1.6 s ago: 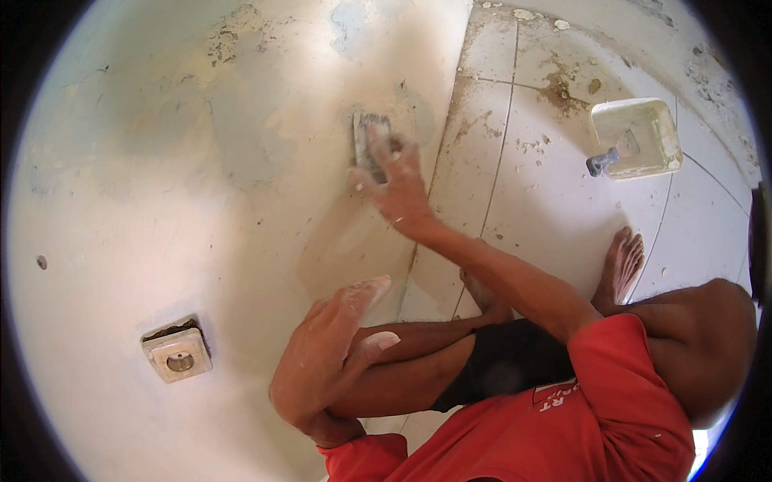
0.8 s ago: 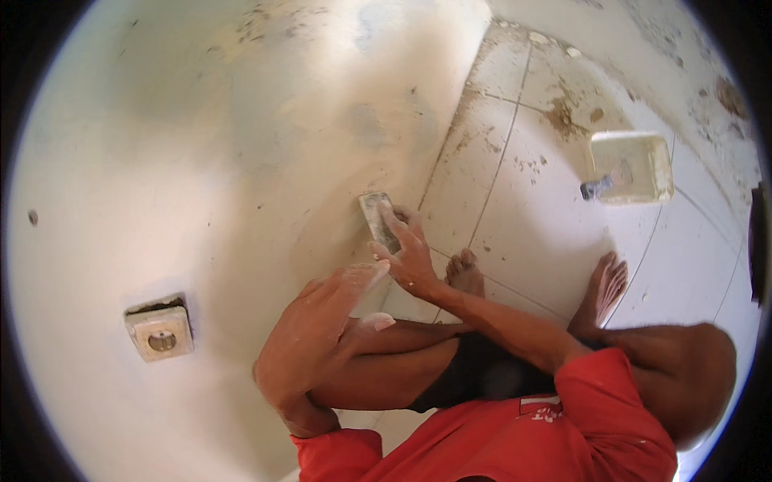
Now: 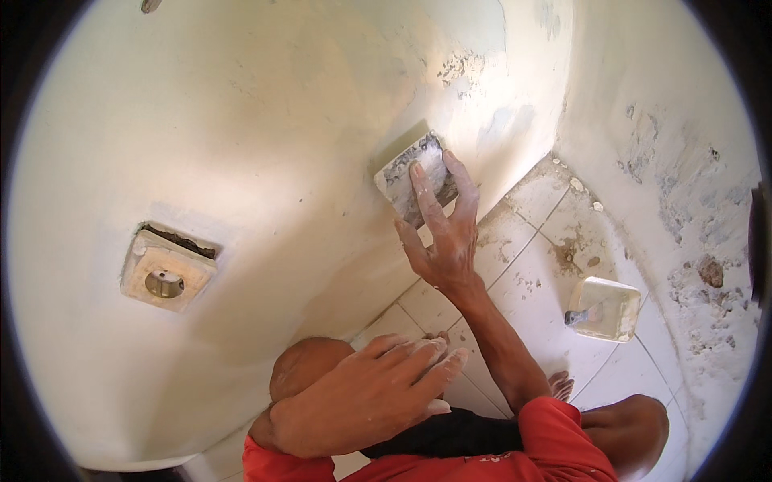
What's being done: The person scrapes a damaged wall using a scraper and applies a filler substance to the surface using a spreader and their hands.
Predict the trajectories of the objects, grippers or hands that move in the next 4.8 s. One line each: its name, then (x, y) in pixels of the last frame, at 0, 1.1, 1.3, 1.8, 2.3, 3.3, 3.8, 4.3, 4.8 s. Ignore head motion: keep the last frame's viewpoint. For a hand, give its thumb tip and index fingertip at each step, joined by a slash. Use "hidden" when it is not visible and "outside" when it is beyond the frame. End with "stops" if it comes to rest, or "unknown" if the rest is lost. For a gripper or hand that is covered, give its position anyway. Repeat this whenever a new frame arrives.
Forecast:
flat rectangular filler spreader: (415, 180) (436, 151) (381, 189) (434, 147) (448, 252) (463, 193) (373, 174) (337, 222) (353, 174)
left hand: (443, 414)/(457, 357) (438, 408)/(449, 350) (436, 406)/(445, 347) (431, 405)/(447, 353) (435, 402)/(450, 347) (379, 375)/(367, 325) (358, 439)/(356, 411) (351, 457)/(348, 432) (347, 455)/(347, 435)
right hand: (409, 217)/(422, 167) (405, 195)/(435, 146) (352, 226)/(381, 172) (395, 188)/(433, 139) (430, 272)/(441, 239) (446, 205)/(459, 186) (345, 196)/(395, 157) (331, 234)/(378, 191) (327, 198)/(384, 162)

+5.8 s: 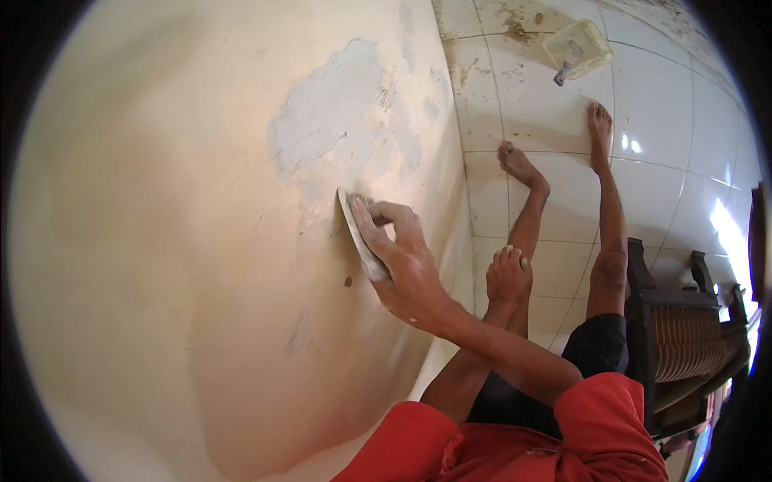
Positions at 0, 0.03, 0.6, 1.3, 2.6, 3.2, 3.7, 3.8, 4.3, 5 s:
flat rectangular filler spreader: (362, 233) (365, 240) (324, 283) (431, 331) (740, 321) hidden hidden hidden (611, 29) (644, 2)
left hand: (526, 261)/(519, 252) (525, 260)/(518, 251) (528, 258)/(521, 249) (530, 281)/(519, 257) (528, 282)/(515, 265) (547, 287)/(536, 277) (588, 270)/(585, 265) (597, 241)/(592, 237) (577, 100)/(558, 101) (543, 40)/(541, 44)
right hand: (380, 254)/(366, 196) (383, 263)/(365, 207) (351, 310)/(321, 252) (436, 353)/(435, 321) unknown

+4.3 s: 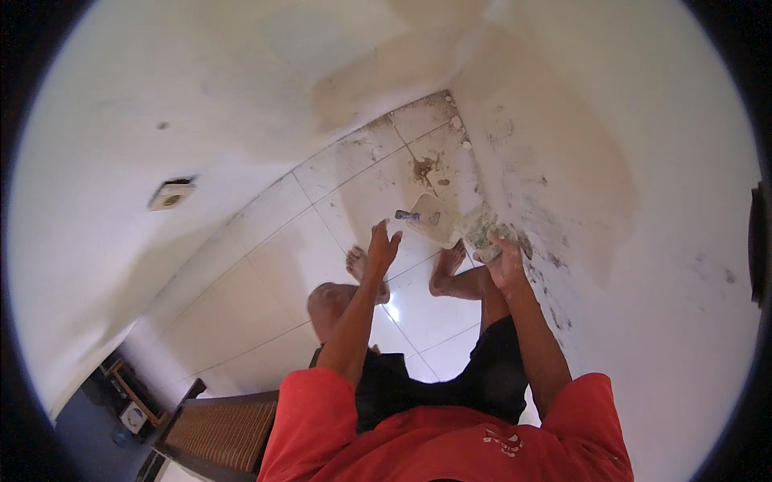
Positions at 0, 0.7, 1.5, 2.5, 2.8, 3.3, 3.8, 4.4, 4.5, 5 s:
flat rectangular filler spreader: (485, 231) (526, 247) (521, 250) (514, 253) (517, 195) (468, 213) (449, 201) (431, 214) (434, 215) (431, 205)
metal scraper with dark handle: (416, 217) (416, 217) (416, 217) (416, 217) (416, 217) (421, 218) (387, 226) (399, 237) stops
cream rectangular plastic tub: (434, 221) (444, 218) (409, 220) stops
left hand: (404, 231)/(393, 218) (433, 188)/(429, 187) (332, 321)/(329, 322) (359, 338)/(354, 333) (348, 265)/(343, 254) (414, 210)/(406, 198) (378, 225)/(370, 225) (389, 244)/(393, 236) stops
right hand: (493, 234)/(493, 223) (531, 250)/(527, 235) (529, 250)/(522, 229) (518, 242)/(510, 217) (521, 201)/(524, 183) (478, 214)/(476, 204) (459, 205)/(460, 194) (436, 209)/(437, 198) (436, 209)/(436, 199) (437, 200)/(439, 191)

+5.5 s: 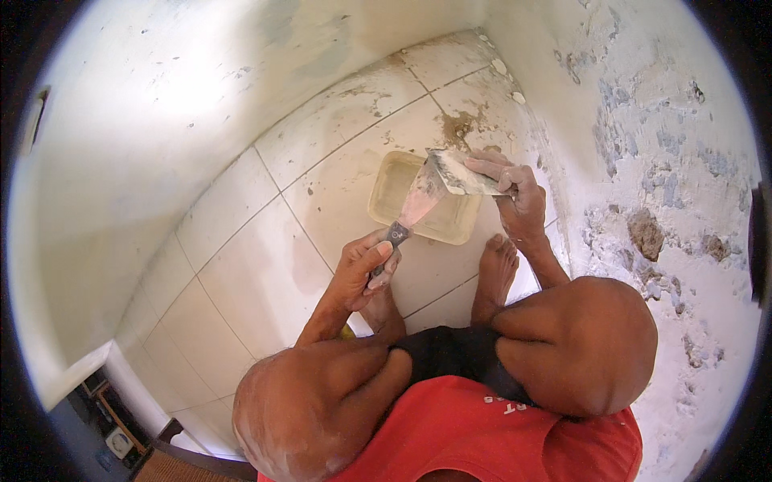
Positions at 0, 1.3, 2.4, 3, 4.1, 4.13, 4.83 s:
flat rectangular filler spreader: (466, 175) (474, 140) (480, 159) (556, 95) (465, 107) (457, 95) (391, 55)
metal scraper with dark handle: (407, 219) (416, 205) (426, 179) (351, 197) (270, 200) (269, 202) (246, 241)
cream rectangular plastic tub: (423, 198) (423, 198) (423, 198) (423, 198) (344, 219) (331, 218) (331, 218)
left hand: (387, 244)/(405, 237) (398, 238)/(403, 224) (409, 209)/(420, 202) (347, 232)/(344, 218) (308, 228)/(299, 221) (308, 228)/(298, 222) (276, 264)/(272, 261)
right hand: (496, 174)/(507, 177) (483, 162)/(473, 140) (488, 194)/(476, 185) (551, 102)/(554, 99) (464, 106)/(458, 96) (458, 99)/(451, 90) (410, 56)/(396, 51)

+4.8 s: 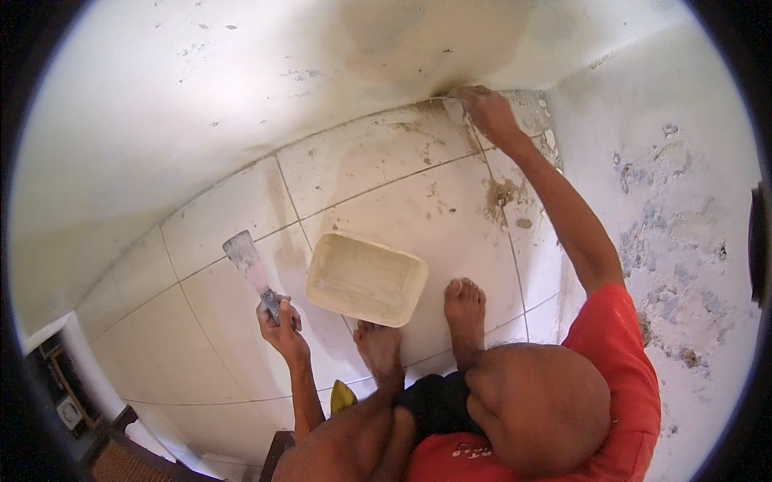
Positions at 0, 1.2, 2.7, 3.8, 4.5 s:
flat rectangular filler spreader: (449, 96) (456, 137) (505, 106) (535, 93) (531, 190)
metal scraper with dark handle: (258, 278) (254, 301) (255, 295) (250, 299) (248, 300)
left hand: (285, 303)/(279, 297) (282, 317)/(274, 312) (285, 313)/(274, 306) (280, 316)/(264, 305) (280, 319)/(268, 311)
right hand: (469, 104)/(455, 93) (469, 141)/(466, 136) (508, 110)/(500, 102) (542, 103)/(532, 91) (551, 196)/(541, 184)

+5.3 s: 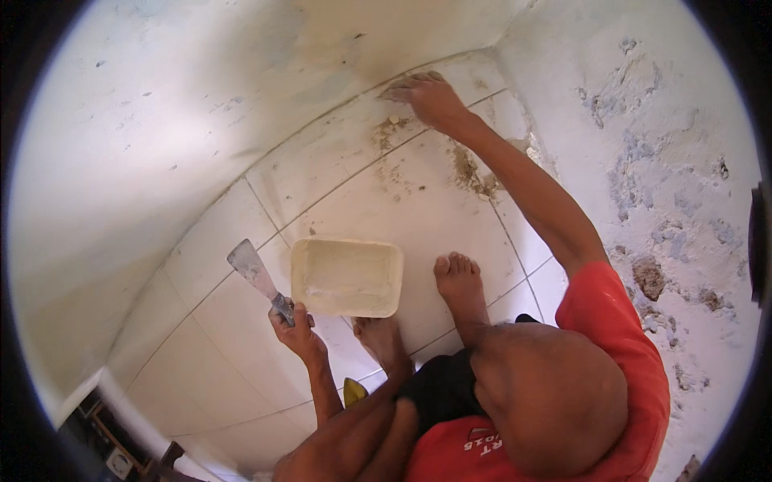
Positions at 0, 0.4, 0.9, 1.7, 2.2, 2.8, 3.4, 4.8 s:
flat rectangular filler spreader: (396, 92) (482, 169) (256, 198) (412, 106) (379, 125) (389, 121) (375, 101) (389, 99)
metal scraper with dark handle: (265, 286) (249, 298) (236, 328) (237, 316) (241, 314) (240, 310) (241, 306) (244, 302)
left hand: (298, 304)/(289, 301) (287, 311)/(277, 309) (277, 340)/(266, 338) (277, 327)/(263, 323) (277, 324)/(266, 321) (279, 321)/(270, 321) (280, 319)/(270, 318) (282, 315)/(271, 311)
right hand: (407, 97)/(394, 91) (492, 162)/(474, 158) (267, 210)/(260, 213) (420, 119)/(406, 114) (387, 131)/(378, 124) (396, 129)/(386, 117) (388, 121)/(373, 102) (404, 96)/(392, 92)

